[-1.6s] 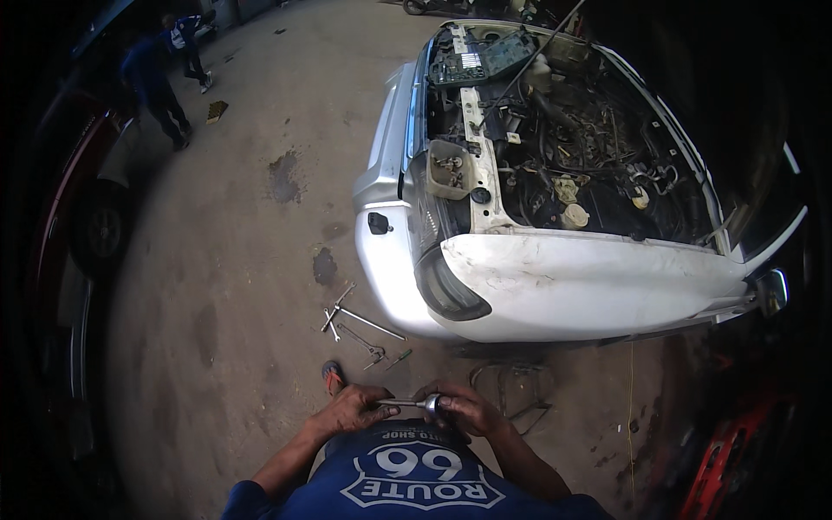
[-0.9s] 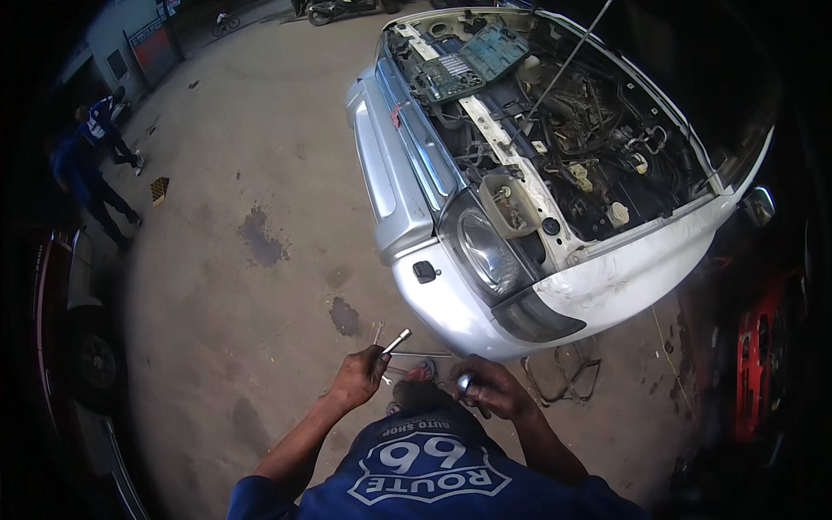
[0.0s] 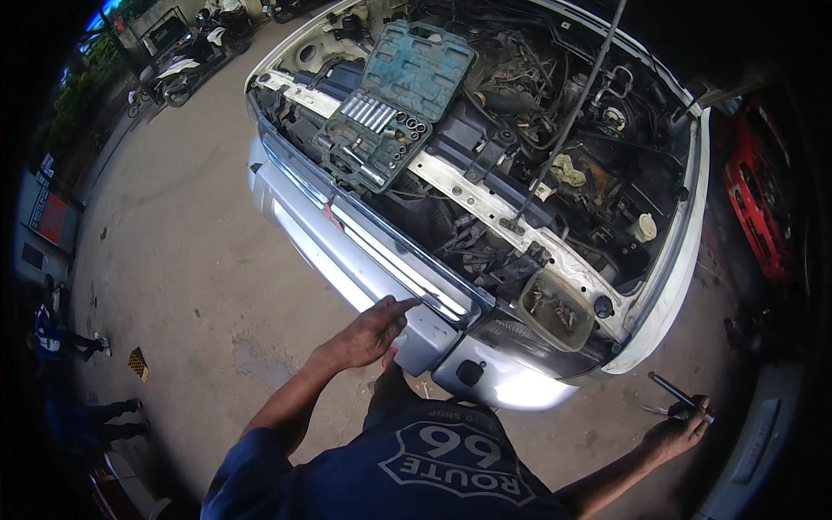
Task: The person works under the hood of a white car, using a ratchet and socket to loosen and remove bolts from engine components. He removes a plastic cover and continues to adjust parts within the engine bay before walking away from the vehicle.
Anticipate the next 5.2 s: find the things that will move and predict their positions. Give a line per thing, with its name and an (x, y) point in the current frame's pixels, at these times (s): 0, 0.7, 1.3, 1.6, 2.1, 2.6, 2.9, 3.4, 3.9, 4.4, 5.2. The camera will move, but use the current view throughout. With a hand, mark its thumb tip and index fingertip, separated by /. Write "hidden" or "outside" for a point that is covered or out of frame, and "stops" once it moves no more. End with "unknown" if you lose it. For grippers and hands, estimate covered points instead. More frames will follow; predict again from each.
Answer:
chrome ratchet wrench: (677, 394) (492, 373) (389, 289) (361, 286) (350, 306) (369, 392) (374, 425) outside outside outside (729, 399)
chrome socket extension bar: (407, 305) (395, 228) (386, 165) (395, 156) (373, 136) (373, 136) (373, 136) hidden hidden hidden hidden
small metal socket: hidden hidden hidden hidden hidden (393, 142) (413, 344) outside outside hidden hidden
left hand: (405, 318)/(415, 302) (408, 150)/(406, 138) (362, 166)/(374, 154) (370, 150)/(383, 142) (404, 156)/(405, 147) (403, 162)/(403, 159) (414, 325)/(417, 330) outside outside outside (712, 387)/(708, 394)
right hand: (707, 399)/(697, 396) (506, 364)/(504, 370) (391, 264)/(398, 265) (364, 264)/(368, 268) (376, 268)/(380, 276) (412, 399)/(402, 383) (407, 428)/(402, 421) outside outside outside (740, 404)/(743, 390)

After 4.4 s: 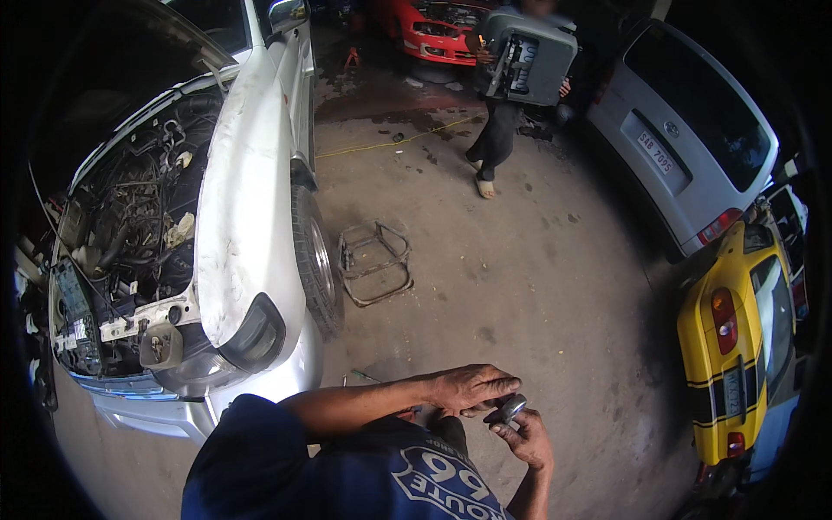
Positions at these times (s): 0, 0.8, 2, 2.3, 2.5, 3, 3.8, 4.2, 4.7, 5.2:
chrome ratchet wrench: (508, 411) (323, 223) (174, 248) (164, 263) (165, 266) (164, 271) (167, 275) (166, 275) (163, 272) (174, 261)
left hand: (513, 389)/(493, 410) (262, 255)/(287, 258) (200, 267)/(189, 262) (197, 262)/(194, 264) (196, 263)/(193, 265) (192, 258)/(194, 263) (190, 260)/(192, 266) (187, 261)/(190, 272) (182, 257)/(187, 267) (194, 260)/(191, 265)
right hand: (491, 423)/(499, 412) (352, 202)/(339, 190) (164, 248)/(160, 244) (143, 258)/(147, 256) (139, 261)/(141, 259) (153, 206)/(160, 205) stops

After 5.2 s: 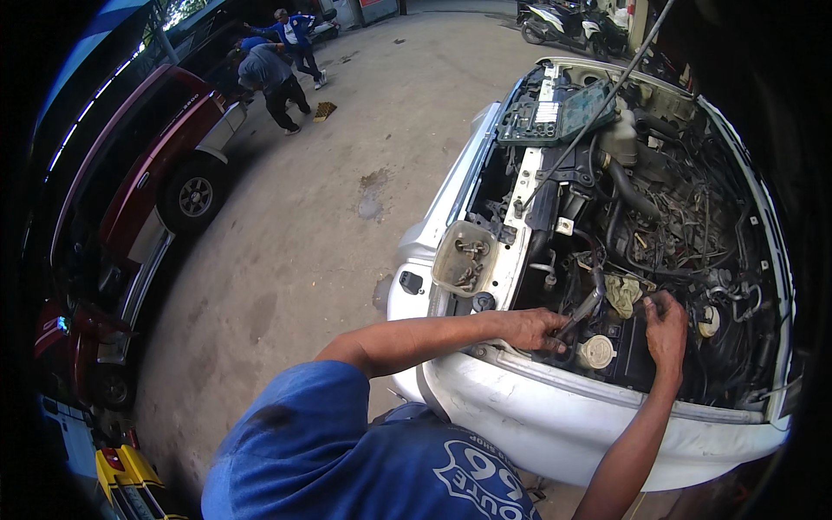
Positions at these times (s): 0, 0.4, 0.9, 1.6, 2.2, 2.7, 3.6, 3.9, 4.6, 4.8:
chrome ratchet wrench: (581, 312) (583, 317) (570, 348) (584, 295) (570, 293) (561, 299) (584, 336) (568, 298) (577, 295) (575, 292)
left hand: (565, 348)/(570, 333) (565, 351)/(561, 338) (559, 357)/(563, 339) (573, 343)/(567, 341) (570, 339)/(558, 336) (570, 326)/(552, 326) (570, 354)/(576, 338) (578, 325)/(571, 329) (575, 327)/(563, 329) (574, 328)/(558, 328)

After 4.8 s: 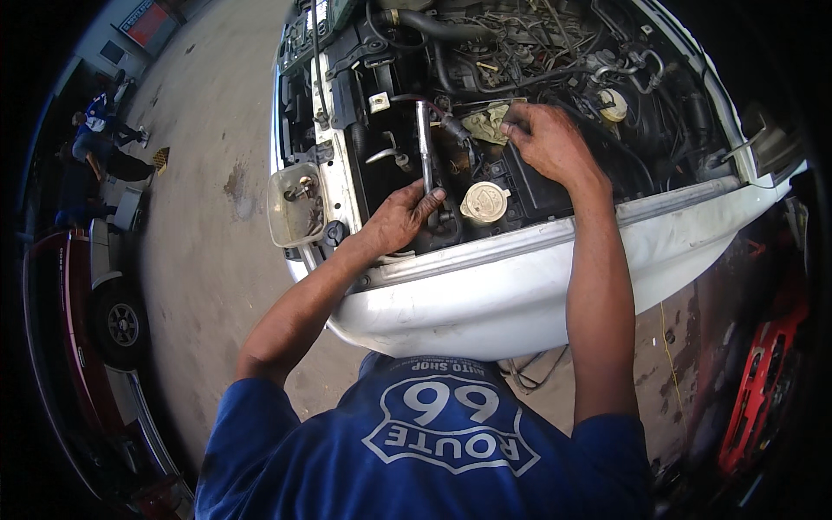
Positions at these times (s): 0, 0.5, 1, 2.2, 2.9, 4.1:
chrome ratchet wrench: (425, 156) (435, 173) (432, 152) (442, 190) (452, 177) (431, 164)
left hand: (444, 192)/(437, 199) (449, 206)/(446, 197) (449, 193)/(448, 197) (448, 221)/(455, 200) (460, 235)/(466, 201) (457, 234)/(461, 220)
right hand: (509, 128)/(512, 119) (510, 126)/(514, 118) (511, 126)/(515, 123) (394, 138)/(390, 155) (395, 121)/(396, 128) (401, 138)/(393, 134)

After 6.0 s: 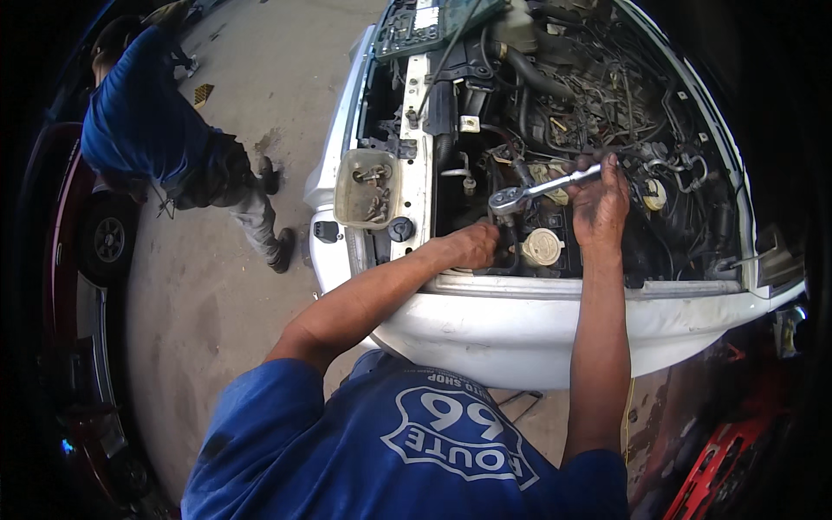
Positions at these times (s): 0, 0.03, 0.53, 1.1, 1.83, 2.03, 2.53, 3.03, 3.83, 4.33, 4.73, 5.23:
chrome ratchet wrench: (551, 186) (551, 187) (546, 191) (534, 182) (536, 180) (549, 178) (564, 183) (562, 186) (501, 200) (491, 201) (505, 209) (505, 205)
left hand: (486, 253)/(487, 246) (484, 256)/(484, 249) (498, 247)/(498, 242) (474, 244)/(469, 245) (469, 241)/(469, 237) (475, 251)/(476, 239) (480, 255)/(485, 243) (496, 257)/(495, 249) (485, 251)/(486, 228) (493, 258)/(496, 247) (491, 260)/(494, 232) (486, 258)/(502, 237)
right hand: (613, 155)/(596, 155) (614, 157)/(597, 158) (597, 153)/(582, 157) (582, 148)/(568, 152) (584, 148)/(570, 152) (602, 151)/(587, 152) (616, 156)/(600, 156) (616, 158)/(599, 156) (500, 151)/(497, 162) (486, 162)/(488, 157) (503, 182)/(507, 171) (500, 175)/(504, 165)

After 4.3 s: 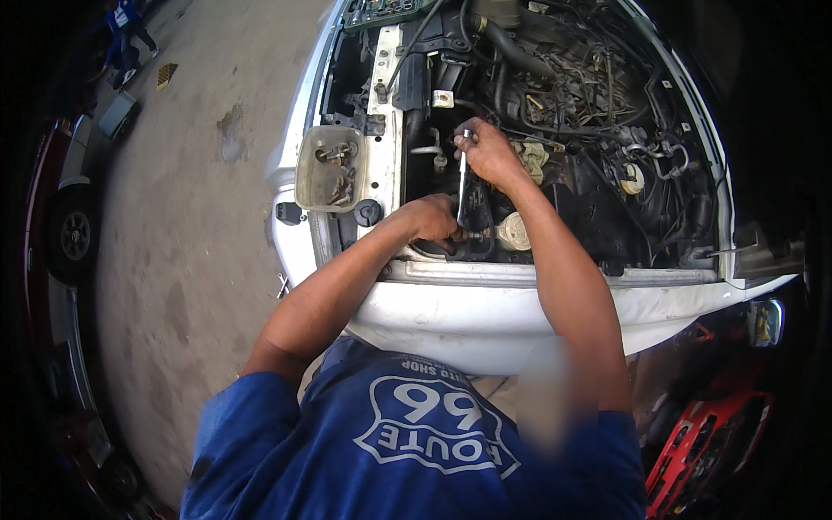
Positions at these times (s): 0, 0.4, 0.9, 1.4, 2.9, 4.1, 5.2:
chrome ratchet wrench: (463, 182) (479, 192) (478, 187) (504, 245) (475, 175) (449, 126) (398, 148)
left hand: (465, 242)/(467, 230) (463, 244)/(466, 214) (456, 241)/(473, 219) (461, 236)/(482, 219) (473, 237)/(477, 232) (476, 162)/(469, 169) (444, 173)/(439, 176)
right hand: (459, 141)/(461, 136) (479, 165)/(484, 153) (476, 157)/(480, 146) (508, 277)/(510, 255) (465, 127)/(464, 138) (615, 147)/(623, 140) (614, 174)/(620, 167)

